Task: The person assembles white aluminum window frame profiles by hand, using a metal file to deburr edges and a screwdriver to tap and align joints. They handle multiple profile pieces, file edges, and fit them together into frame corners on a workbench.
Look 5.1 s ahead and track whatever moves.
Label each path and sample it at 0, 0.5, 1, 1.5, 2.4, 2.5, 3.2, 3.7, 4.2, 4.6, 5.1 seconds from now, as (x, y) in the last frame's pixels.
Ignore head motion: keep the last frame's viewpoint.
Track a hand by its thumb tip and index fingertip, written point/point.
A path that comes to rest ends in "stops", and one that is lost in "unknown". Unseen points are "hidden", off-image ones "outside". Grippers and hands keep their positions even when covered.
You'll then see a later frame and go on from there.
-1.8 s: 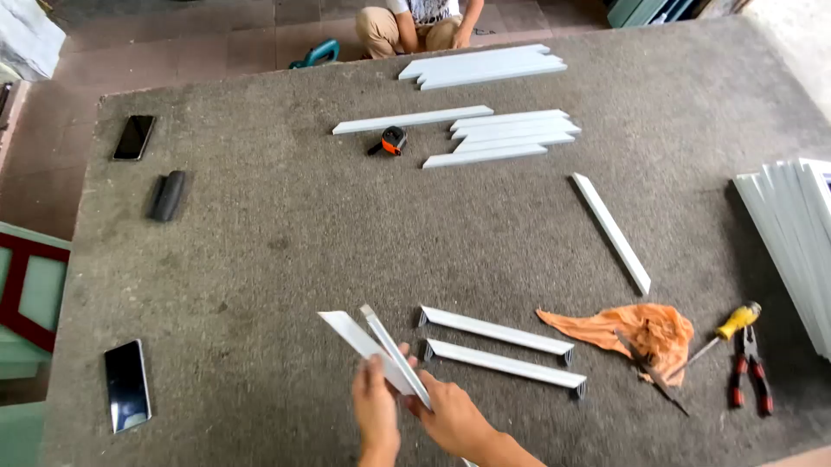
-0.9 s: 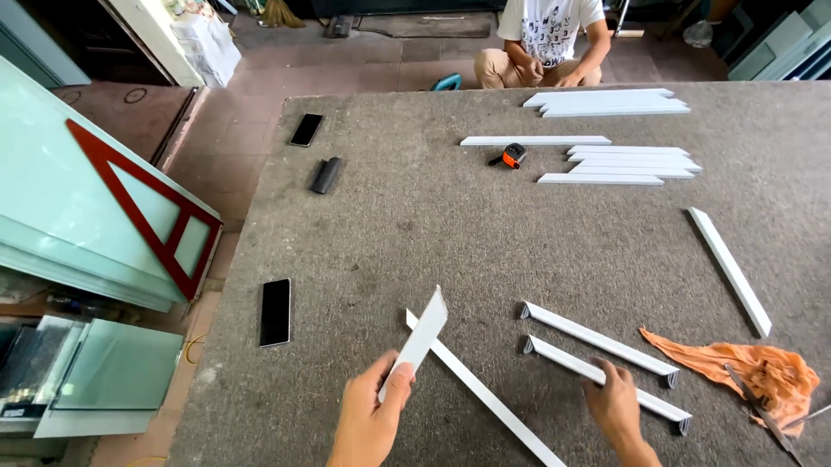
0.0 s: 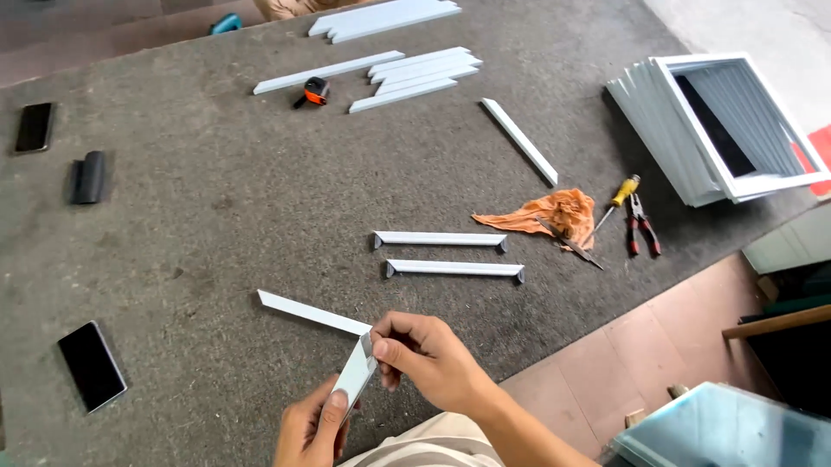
white mitred aluminum profile: (348, 387) (403, 361) (436, 309) (414, 329) (378, 428) (367, 442) outside outside outside outside outside
dark metal file: (571, 244) (571, 244) (567, 239) (495, 291) (419, 419) (458, 416) (434, 416) outside outside (463, 446) outside
left hand: (339, 391)/(362, 413) (418, 364)/(408, 370) (445, 319)/(445, 307) (402, 344)/(425, 364) (350, 465)/outside outside outside outside outside outside outside
right hand: (372, 344)/(377, 358) (500, 255)/(496, 255) (570, 250)/(572, 238) (510, 310)/(485, 324) (426, 418)/(415, 422) (465, 413)/(461, 435) (445, 435)/(438, 423) outside outside outside/(396, 452) outside/(435, 459)

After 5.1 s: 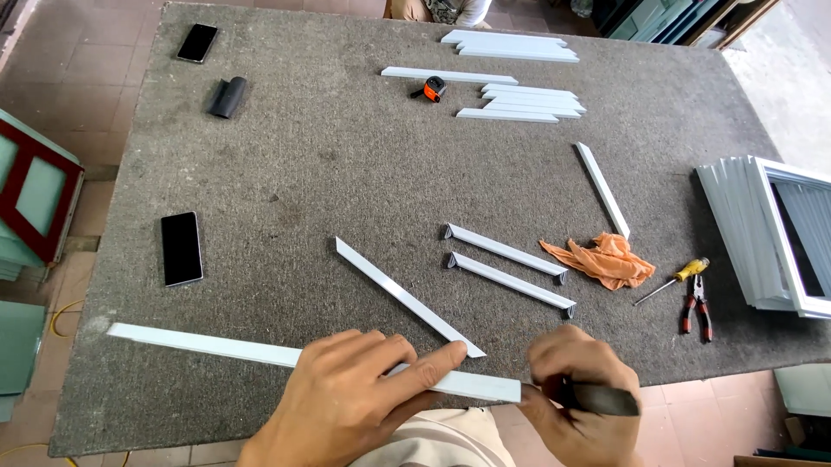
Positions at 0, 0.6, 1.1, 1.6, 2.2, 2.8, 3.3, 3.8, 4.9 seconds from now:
white mitred aluminum profile: (318, 361) (255, 364) (261, 366) (246, 379) (246, 380) (240, 375) (359, 405) (414, 409) (357, 417)
dark metal file: (591, 397) (512, 379) (549, 337) (532, 344) (520, 370) (495, 367) (550, 334) (551, 324) (563, 319)
left hand: (446, 385)/(460, 348) (416, 347)/(438, 337) (395, 335)/(434, 320) (429, 370)/(406, 337) (441, 384)/(403, 364) (437, 389)/(395, 355) (428, 379)/(395, 415) (435, 384)/(430, 436) (446, 413)/(433, 416)
right hand: (521, 391)/(538, 374) (515, 395)/(533, 390) (482, 355)/(494, 356) (551, 366)/(532, 386) (535, 382)/(526, 385) (498, 383)/(486, 376) (485, 354)/(466, 345) (475, 354)/(486, 356) (529, 331)/(526, 374)

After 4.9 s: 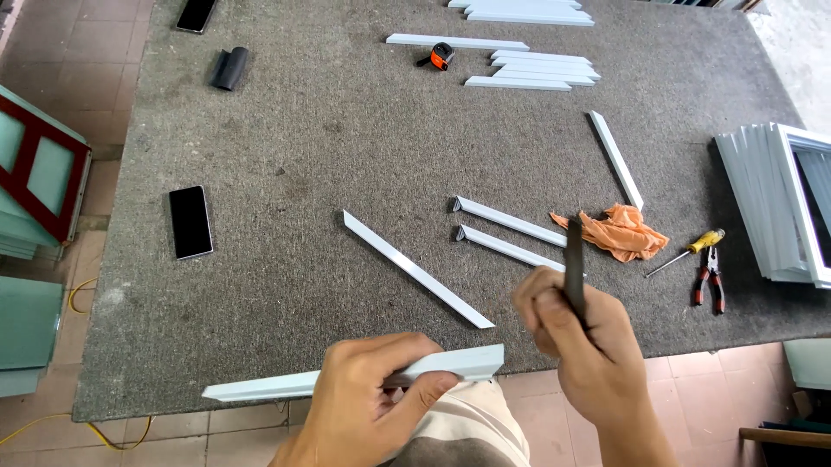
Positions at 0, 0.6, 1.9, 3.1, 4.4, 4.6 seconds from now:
white mitred aluminum profile: (364, 377) (315, 389) (398, 355) (411, 360) (456, 321) (461, 317)
dark metal file: (574, 279) (528, 336) (507, 326) (494, 308) hidden hidden
left hand: (453, 373)/(440, 377) (467, 401)/(432, 374) (389, 326)/(375, 396) (406, 323)/(416, 398) unknown
right hand: (538, 291)/(534, 335) (530, 333)/(536, 357) (502, 349)/(486, 348) (489, 326)/(497, 336) (456, 302)/(463, 312) (484, 309)/(476, 328)

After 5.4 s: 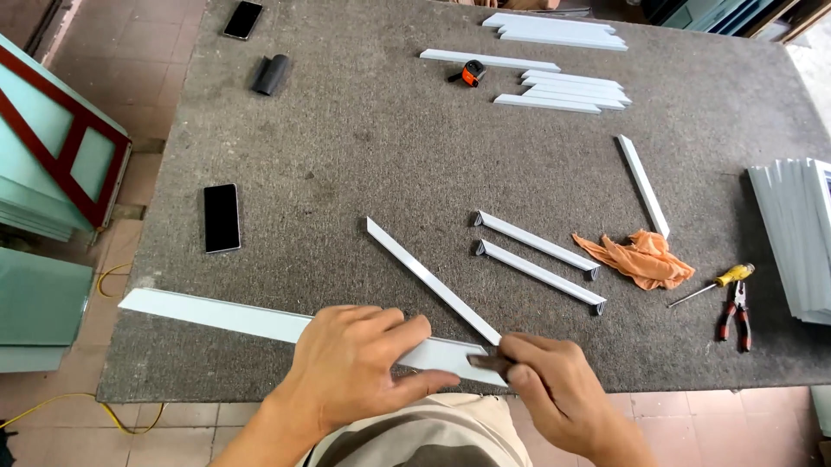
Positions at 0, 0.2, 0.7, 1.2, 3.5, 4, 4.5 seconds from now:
white mitred aluminum profile: (312, 332) (303, 332) (305, 321) (296, 309) hidden hidden hidden
dark metal file: (500, 366) (545, 350) (528, 352) (549, 371) hidden hidden (560, 336)
left hand: (456, 384)/(402, 349) (454, 387)/(397, 354) (462, 384)/(413, 344) (432, 361)/(382, 320) unknown
right hand: (511, 362)/(516, 385) (556, 352)/(560, 375) (534, 346)/(525, 371) (551, 375)/(568, 391) unknown

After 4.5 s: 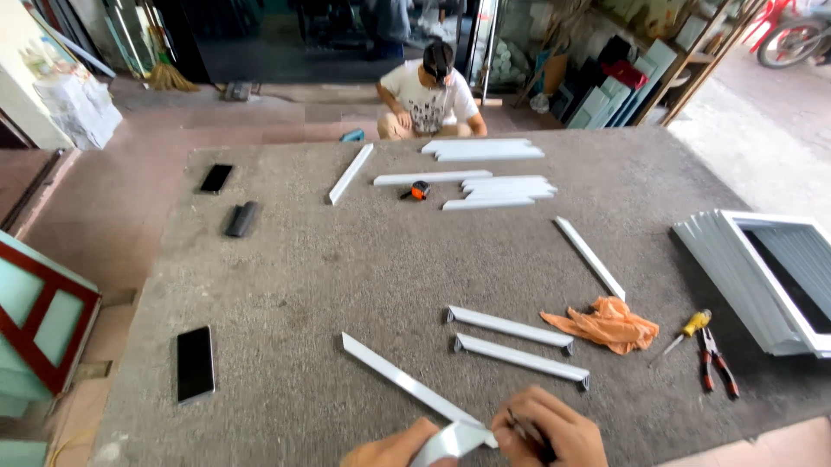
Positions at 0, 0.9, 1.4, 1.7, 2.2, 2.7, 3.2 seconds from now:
white mitred aluminum profile: hidden (432, 458) (434, 458) (441, 446) (434, 438) outside (357, 458)
dark metal file: (530, 432) (527, 389) (502, 415) (492, 419) (505, 406) (502, 416) (558, 458)
right hand: (497, 424)/(501, 435) (532, 401)/(534, 427) (516, 424)/(528, 444) (503, 424)/(502, 440) (522, 414)/(504, 442) (514, 423)/(502, 447) outside/(494, 458)

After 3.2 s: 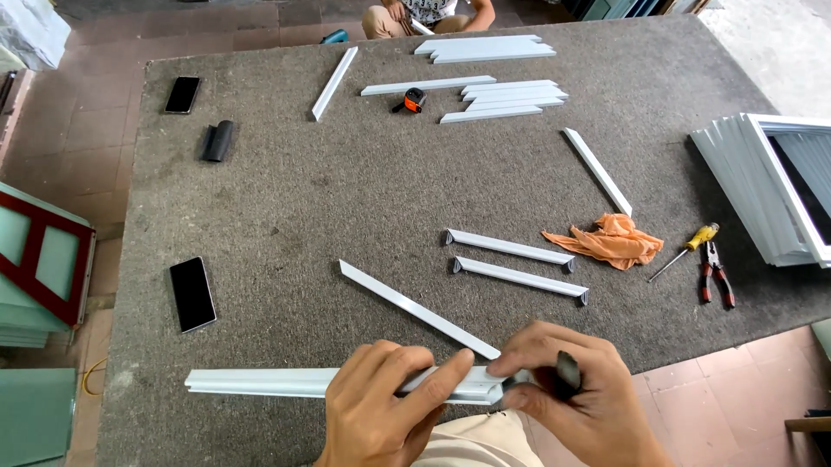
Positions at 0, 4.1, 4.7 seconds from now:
white mitred aluminum profile: (348, 384) (462, 354) (395, 386)
dark metal file: (564, 376) (567, 373) (559, 341)
left hand: (453, 388)/(469, 356) (457, 367)/(463, 341) (470, 375)/(458, 333)
right hand: (503, 394)/(494, 377) (507, 349)/(520, 349) (568, 351)/(552, 356)

